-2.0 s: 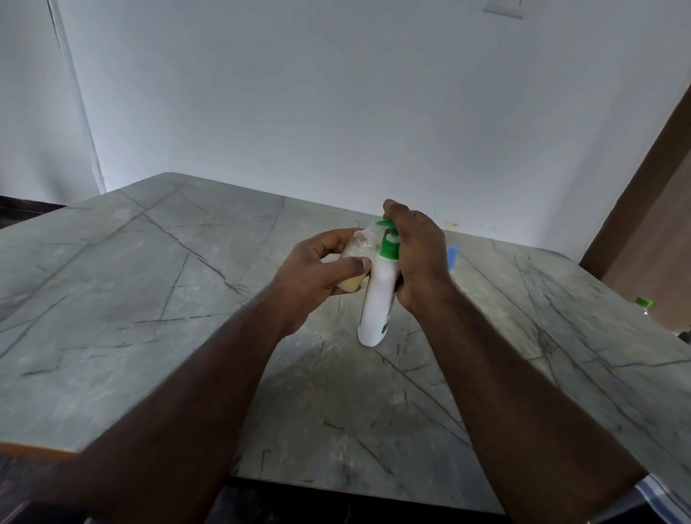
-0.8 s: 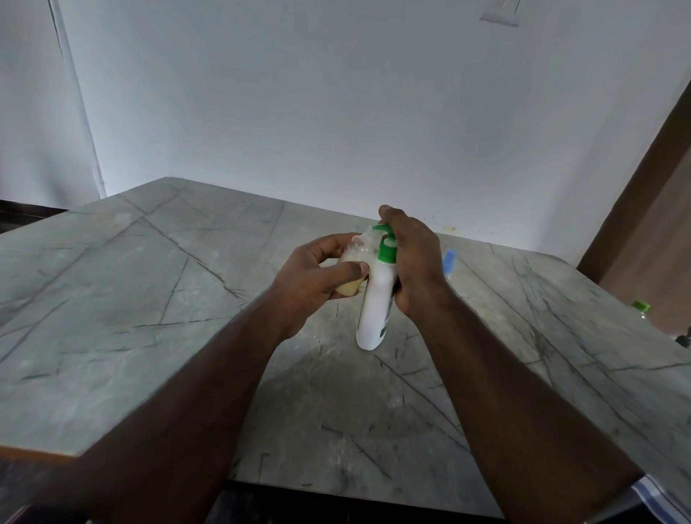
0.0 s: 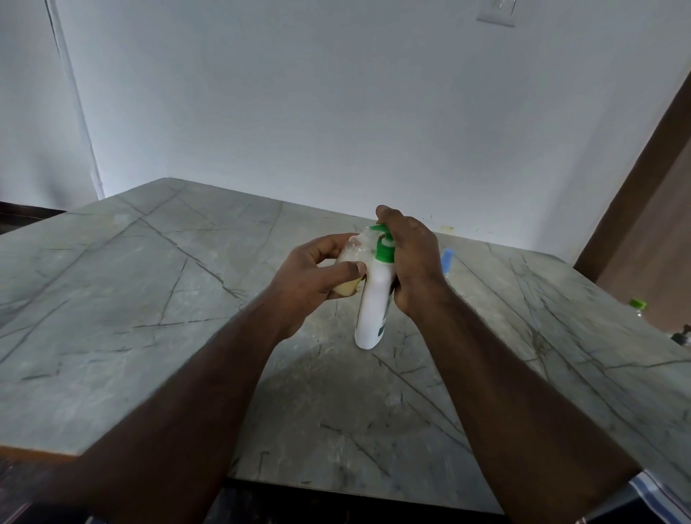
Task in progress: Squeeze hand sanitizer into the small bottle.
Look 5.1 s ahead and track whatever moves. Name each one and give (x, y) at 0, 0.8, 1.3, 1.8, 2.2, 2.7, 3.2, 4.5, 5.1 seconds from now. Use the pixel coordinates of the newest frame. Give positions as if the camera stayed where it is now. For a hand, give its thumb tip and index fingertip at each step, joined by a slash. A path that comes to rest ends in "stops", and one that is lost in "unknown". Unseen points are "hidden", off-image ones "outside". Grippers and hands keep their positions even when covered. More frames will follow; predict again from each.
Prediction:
small clear bottle of yellow liquid: (352, 265) (352, 259) (344, 247) (346, 256) (351, 264) (357, 268) (357, 267) (353, 264) (351, 262)
left hand: (360, 267)/(359, 242) (354, 258)/(359, 238) (340, 246)/(347, 233) (344, 254)/(350, 235) (355, 263)/(360, 241) (359, 269)/(369, 249) (360, 269)/(368, 248) (362, 263)/(364, 242) (358, 262)/(362, 240)
right hand: (379, 212)/(377, 227) (399, 192)/(375, 225) (391, 204)/(378, 224) (391, 206)/(379, 227) (388, 207)/(380, 223) (383, 212)/(373, 228) (376, 212)/(369, 229) (375, 214)/(368, 225) (371, 210)/(365, 225)

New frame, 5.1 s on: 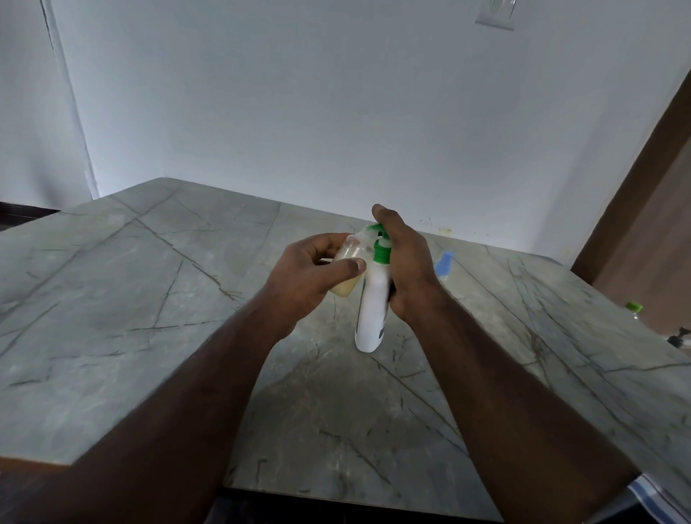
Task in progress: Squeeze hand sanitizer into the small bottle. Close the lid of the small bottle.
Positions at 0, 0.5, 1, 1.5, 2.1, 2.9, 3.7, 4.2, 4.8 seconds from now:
small clear bottle of yellow liquid: (351, 265) (352, 266) (352, 267) (351, 266) (351, 268) (349, 269) (347, 308) (337, 306) (343, 306)
white spray cap with tube: hidden hidden hidden hidden hidden hidden (442, 327) (430, 316) (516, 223)
left hand: (358, 264)/(362, 242) (360, 266)/(362, 244) (358, 266)/(361, 244) (357, 266)/(360, 244) (359, 266)/(360, 244) (357, 268)/(358, 247) (355, 303)/(357, 286) (352, 300)/(344, 282) (352, 304)/(349, 276)
right hand: (372, 211)/(365, 227) (374, 214)/(368, 228) (372, 214)/(367, 228) (370, 214)/(366, 228) (370, 220)/(370, 229) (392, 195)/(375, 225) (452, 266)/(457, 271) (427, 316)/(433, 308) (496, 224)/(507, 206)

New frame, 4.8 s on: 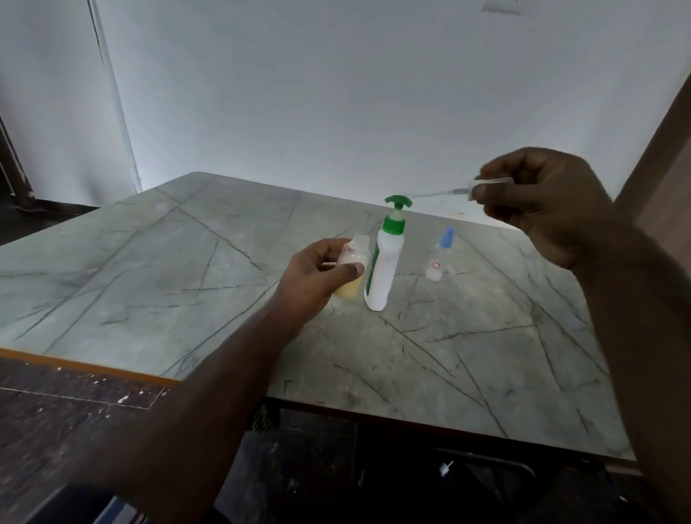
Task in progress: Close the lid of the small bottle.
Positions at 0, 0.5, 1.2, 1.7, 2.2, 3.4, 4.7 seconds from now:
small clear bottle of yellow liquid: (352, 268) (352, 268) (350, 271) (351, 274) (353, 273) (367, 278) (407, 254)
white spray cap with tube: (486, 188) (432, 187) (369, 222) (372, 231) (373, 237) (379, 229) (413, 227)
left hand: (359, 266)/(356, 243) (360, 265)/(357, 239) (361, 268)/(359, 241) (367, 273)/(364, 244) (367, 271)/(364, 244) (380, 249)/(379, 243) (355, 242)/(352, 234)
right hand: (476, 193)/(484, 177) (419, 205)/(410, 186) (359, 236)/(351, 218) (364, 243)/(358, 225) (345, 217)/(372, 205) (373, 240)/(366, 198) (415, 230)/(405, 220)

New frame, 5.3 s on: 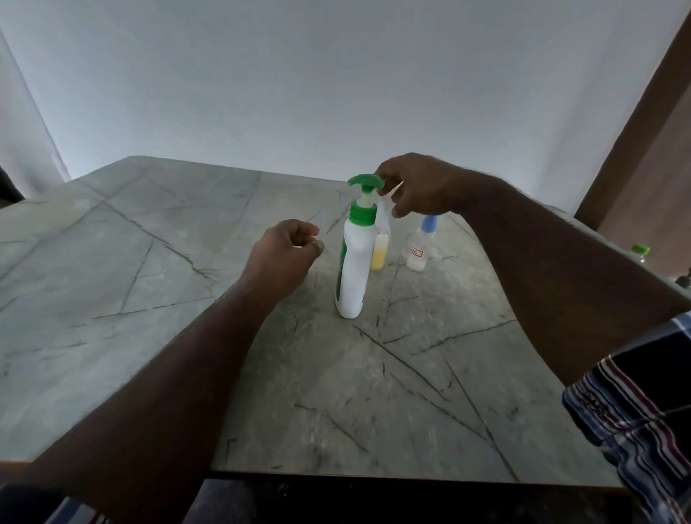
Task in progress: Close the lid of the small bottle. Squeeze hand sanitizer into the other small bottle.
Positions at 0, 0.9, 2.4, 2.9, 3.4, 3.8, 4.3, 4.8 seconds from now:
small clear bottle with red label: (419, 252) (397, 277) (342, 275) (343, 275) (298, 237) (288, 236) (292, 236) (297, 233)
blue spray cap with tube: (430, 224) (434, 217) (402, 236) (406, 228) (486, 258) (456, 263) (419, 270) (383, 276)
left hand: (317, 237)/(315, 228) (372, 258)/(363, 247) (358, 286)/(353, 266) (357, 285)/(351, 269) (316, 244)/(308, 240) (306, 241)/(296, 238) (309, 242)/(298, 239) (311, 237)/(302, 233)
right hand: (395, 215)/(376, 191) (421, 241)/(413, 222) (371, 252)/(373, 235) (373, 240)/(381, 235) (467, 249)/(481, 243) (377, 273)/(394, 264) (370, 273)/(388, 262) (351, 262)/(361, 192)

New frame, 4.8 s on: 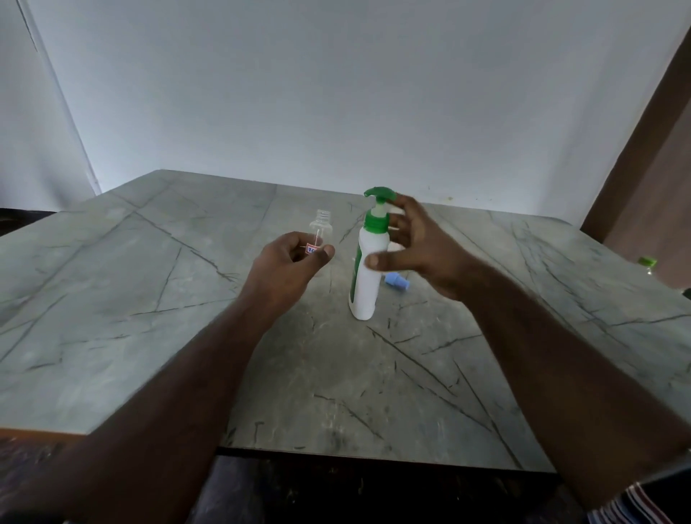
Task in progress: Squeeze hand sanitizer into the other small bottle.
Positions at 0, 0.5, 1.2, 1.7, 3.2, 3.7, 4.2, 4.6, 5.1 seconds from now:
white sanitizer bottle with green pump: (367, 267) (389, 251) (397, 270) (393, 271) (386, 273) stops
small clear bottle with red label: (316, 241) (322, 241) (339, 234) (341, 236) stops
left hand: (329, 244)/(321, 241) (334, 247)/(329, 239) (350, 242)/(349, 245) stops
right hand: (367, 267)/(375, 203) (359, 243)/(400, 158) (359, 276)/(380, 195) (356, 275)/(380, 191) (353, 274)/(375, 197) stops

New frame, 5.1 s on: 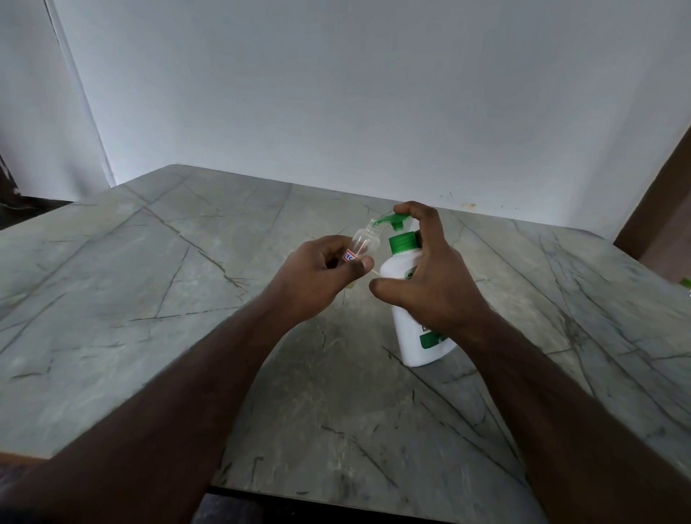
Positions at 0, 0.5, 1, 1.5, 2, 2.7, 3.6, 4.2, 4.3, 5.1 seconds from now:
left hand: (369, 256)/(364, 259) (367, 253)/(364, 258) (371, 251)/(373, 257) (364, 256)/(367, 247) (365, 256)/(368, 246) (362, 257)/(368, 246) (361, 258)/(365, 242) stops
right hand: (374, 286)/(396, 209) (371, 289)/(395, 204) (368, 288)/(397, 198) (368, 293)/(390, 202) (365, 289)/(389, 201) (367, 290)/(390, 203) (365, 292)/(389, 205) (363, 294)/(386, 198) (363, 296)/(388, 194) (369, 289)/(394, 199)

